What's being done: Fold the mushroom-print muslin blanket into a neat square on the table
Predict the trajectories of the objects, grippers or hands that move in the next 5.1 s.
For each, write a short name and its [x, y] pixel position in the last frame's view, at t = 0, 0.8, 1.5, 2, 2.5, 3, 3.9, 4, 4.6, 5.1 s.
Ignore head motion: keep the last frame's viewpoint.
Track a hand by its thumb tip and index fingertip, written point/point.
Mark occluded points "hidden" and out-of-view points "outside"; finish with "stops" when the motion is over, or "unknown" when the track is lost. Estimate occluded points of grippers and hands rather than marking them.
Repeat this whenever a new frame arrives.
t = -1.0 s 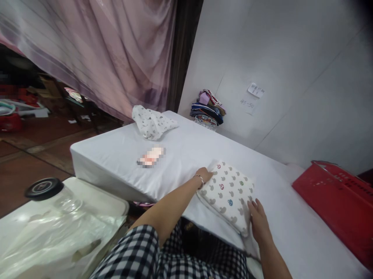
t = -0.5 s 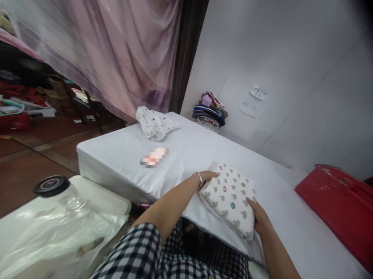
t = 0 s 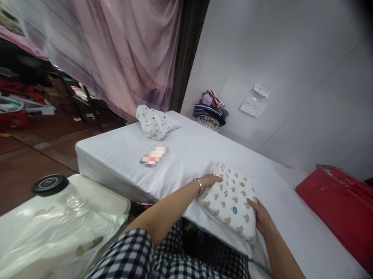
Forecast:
folded mushroom-print muslin blanket: [231, 200] [221, 180] stops
left hand: [222, 181]/[220, 182] [214, 183]/[213, 181] [201, 169]/[204, 170] [205, 167]/[206, 167] unknown
right hand: [246, 200]/[246, 193] [217, 176]/[217, 169] [207, 172]/[207, 168] [206, 167]/[204, 167] [201, 173]/[199, 169] [221, 203]/[221, 194] [221, 199]/[218, 198] [221, 199]/[218, 198] [219, 201]/[216, 195] [220, 200]/[215, 197]

